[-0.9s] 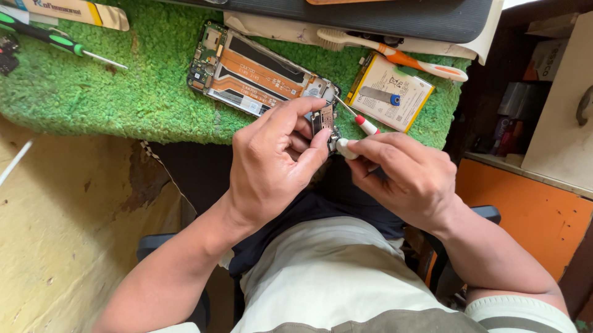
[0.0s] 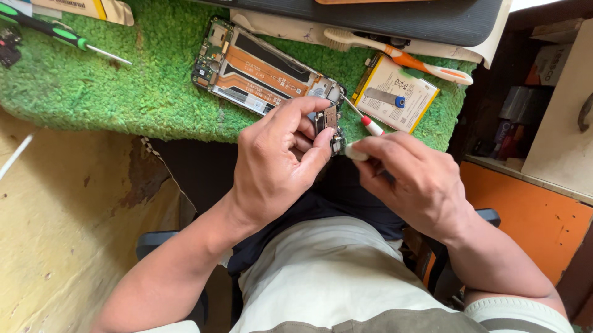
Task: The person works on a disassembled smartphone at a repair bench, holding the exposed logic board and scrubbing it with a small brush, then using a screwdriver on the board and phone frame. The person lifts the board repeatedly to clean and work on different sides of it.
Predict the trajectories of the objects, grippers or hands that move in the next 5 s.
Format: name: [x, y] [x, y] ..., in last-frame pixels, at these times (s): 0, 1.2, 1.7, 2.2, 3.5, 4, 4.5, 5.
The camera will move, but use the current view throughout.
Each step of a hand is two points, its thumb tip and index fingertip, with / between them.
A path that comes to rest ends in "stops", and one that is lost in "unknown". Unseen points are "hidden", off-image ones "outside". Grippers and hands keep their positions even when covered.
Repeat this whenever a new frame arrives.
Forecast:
small white cleaning wad: [356, 152] [358, 149] [351, 141] [354, 158] [365, 124] [355, 141] [360, 114] [359, 146]
red and white screwdriver: [370, 125] [370, 125] [370, 125] [370, 125] [370, 125] [370, 125] [429, 104] [394, 101]
left hand: [330, 133]/[326, 102] [329, 131]/[326, 100] [328, 130]/[326, 101] [329, 132]/[326, 101] [330, 136]/[333, 110] [329, 135]/[331, 107] [330, 137]/[334, 111] [329, 134]/[330, 108]
right hand: [360, 164]/[361, 147] [360, 152]/[362, 142] [359, 149]/[357, 136] [362, 160]/[357, 151] [366, 130]/[376, 113] [361, 143]/[362, 131] [365, 122]/[372, 103] [362, 147]/[365, 137]

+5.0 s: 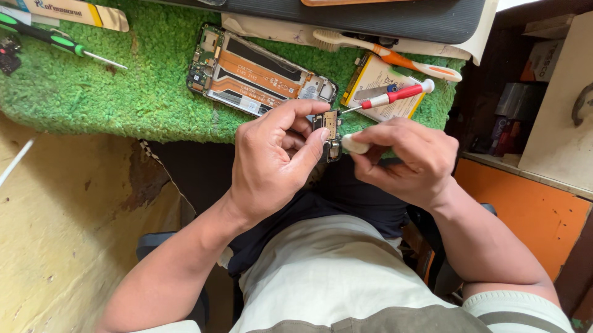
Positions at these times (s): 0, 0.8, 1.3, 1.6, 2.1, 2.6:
right hand: [357, 145]/[360, 135] [354, 149]/[351, 143] [359, 151]/[352, 148] [357, 150]/[350, 148] [356, 143]/[355, 135] [355, 136]/[357, 127]

